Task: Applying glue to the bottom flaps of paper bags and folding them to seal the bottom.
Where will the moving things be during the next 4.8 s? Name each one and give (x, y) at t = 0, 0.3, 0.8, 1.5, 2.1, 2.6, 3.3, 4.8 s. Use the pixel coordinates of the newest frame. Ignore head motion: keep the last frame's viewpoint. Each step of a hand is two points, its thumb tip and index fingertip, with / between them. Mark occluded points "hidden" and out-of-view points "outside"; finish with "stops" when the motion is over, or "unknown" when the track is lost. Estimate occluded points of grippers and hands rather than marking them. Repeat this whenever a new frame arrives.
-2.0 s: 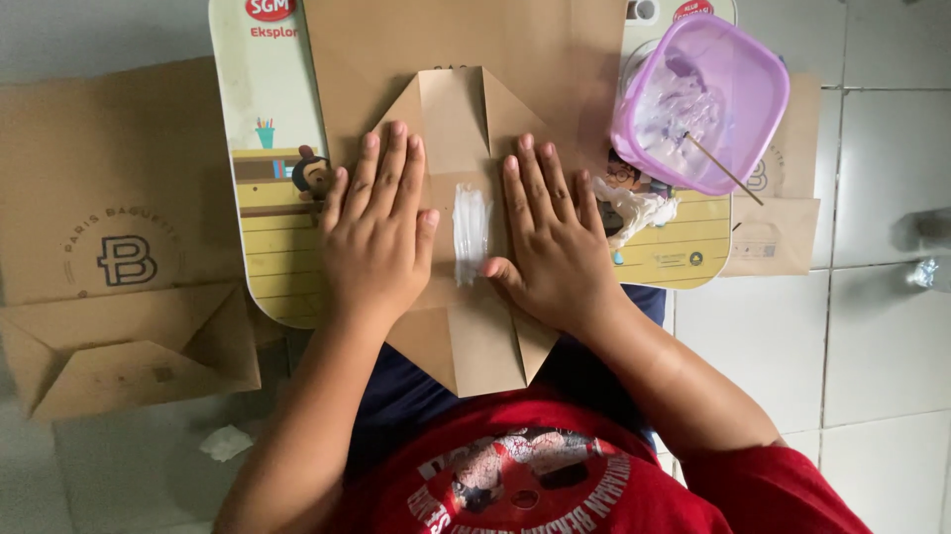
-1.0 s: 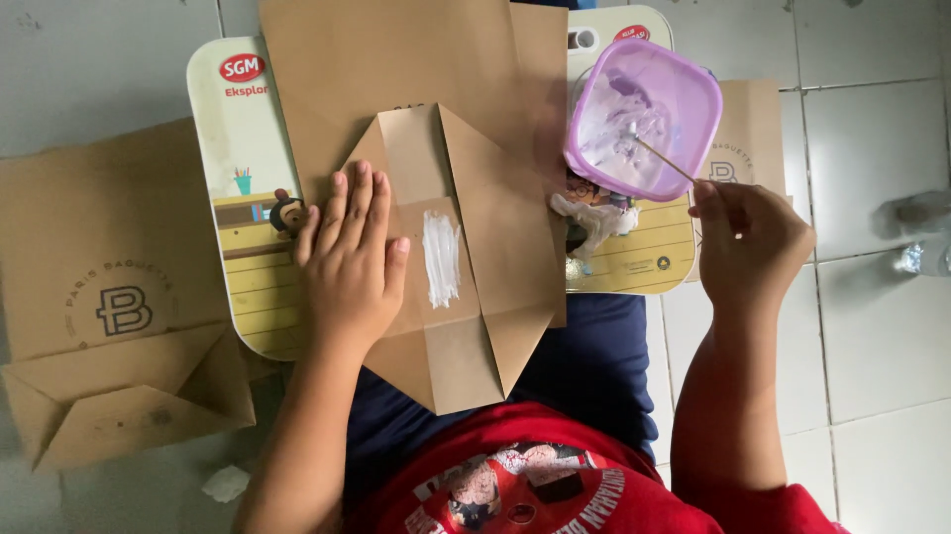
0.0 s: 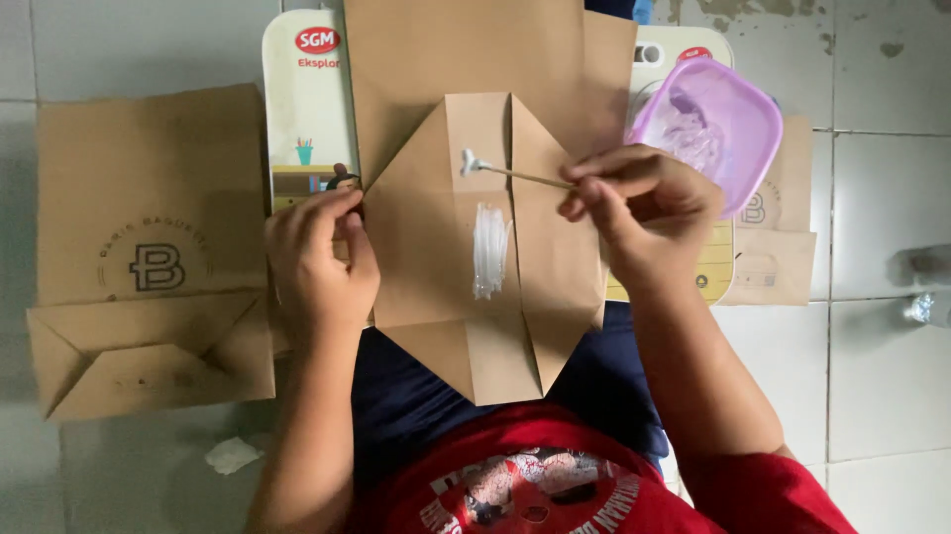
wooden glue applicator stick: (523, 175) (415, 181) (389, 212) (402, 196) (403, 189) (405, 186) (452, 124) (402, 207)
right hand: (578, 187)/(589, 196) (433, 188)/(459, 194) (401, 251)/(433, 264) (416, 247)/(440, 250) (427, 192)/(456, 213) (409, 180)/(440, 196) (470, 118)/(495, 149) (408, 204)/(456, 227)

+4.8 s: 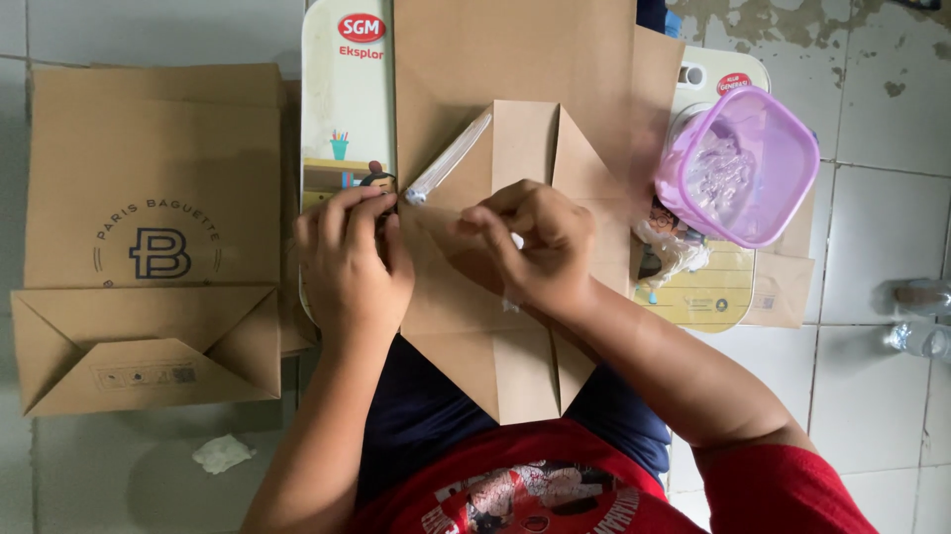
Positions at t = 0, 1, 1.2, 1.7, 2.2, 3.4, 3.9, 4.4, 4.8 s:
wooden glue applicator stick: (450, 212) (484, 167) (458, 196) (671, 158) (699, 151) (557, 135) (580, 143) (570, 155) (557, 157)
left hand: (392, 217)/(391, 203) (385, 215)/(383, 215) (388, 215)/(384, 217) (392, 207)/(395, 203) (482, 193)/(459, 75) (462, 190)/(476, 75) (473, 176)/(480, 95) (484, 174)/(489, 112) (487, 174)/(490, 114)
right hand: (461, 211)/(508, 238) (529, 150)/(545, 186) (497, 179)/(518, 205) (754, 152)/(762, 169) (755, 181)/(770, 204) (568, 154)/(610, 177) (577, 153)/(605, 183) (565, 180)/(594, 216) (558, 198)/(579, 209)

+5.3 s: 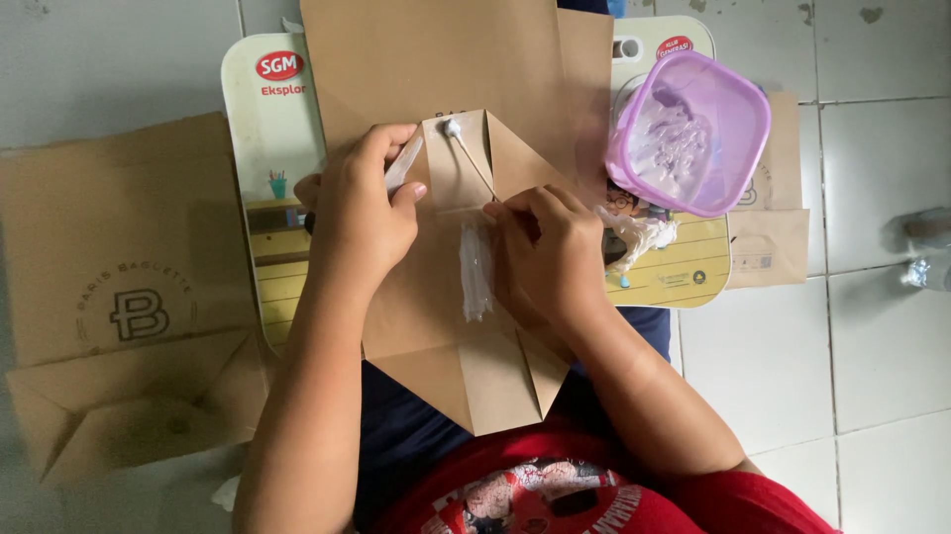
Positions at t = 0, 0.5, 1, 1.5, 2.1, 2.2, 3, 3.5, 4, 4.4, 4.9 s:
wooden glue applicator stick: (475, 166) (468, 169) (489, 166) (495, 157) (486, 165) (461, 175) (446, 160) (469, 172) (492, 171) (465, 161) (485, 158)
right hand: (494, 207)/(505, 211) (494, 211)/(497, 213) (513, 207)/(514, 204) (512, 201)/(513, 203) (496, 218)/(495, 218) (484, 222)/(485, 224) (467, 212)/(465, 211) (493, 217)/(496, 221) (506, 222)/(509, 232) (490, 214)/(489, 213) (507, 200)/(506, 206)

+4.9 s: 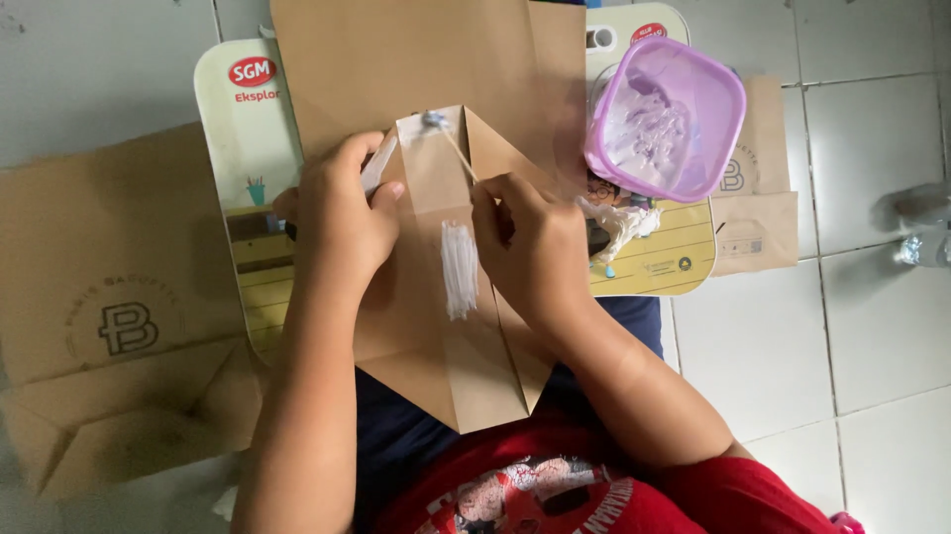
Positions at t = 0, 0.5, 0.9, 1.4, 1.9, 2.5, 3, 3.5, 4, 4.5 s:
wooden glue applicator stick: (459, 154) (466, 161) (448, 158) (706, 110) (674, 122) (661, 142) (671, 107) (651, 99) (645, 117) (625, 142)
brown paper bag with open bottom flaps: (432, 215) (439, 216) (436, 211) (415, 206) (400, 211) (404, 207) (419, 209) (412, 206) stops
left hand: (395, 189)/(379, 140) (396, 187)/(382, 138) (402, 187)/(384, 136) (407, 198)/(368, 132) (374, 196)/(345, 148) (379, 190)/(352, 149) (457, 189)/(408, 84) (447, 193)/(420, 82) stops
right hand: (483, 195)/(483, 201) (480, 214)/(482, 220) (472, 206)/(479, 207) (746, 136)/(740, 146) (707, 135)/(703, 141) (714, 143)/(703, 152) (713, 113)/(707, 120) (687, 107)/(688, 117) (688, 113)/(690, 122) (678, 128)/(662, 137)

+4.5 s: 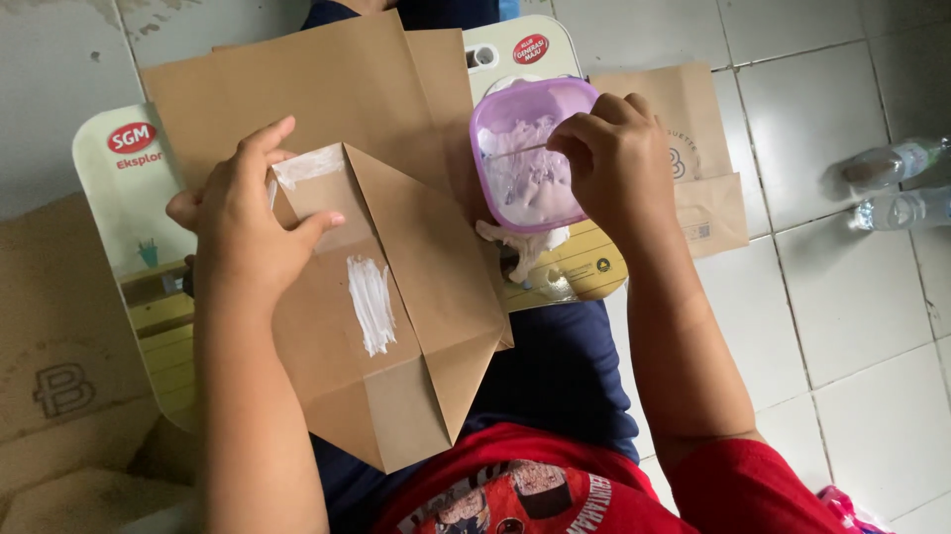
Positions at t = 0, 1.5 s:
left hand: (342, 224)/(286, 127) (97, 225)/(116, 210)

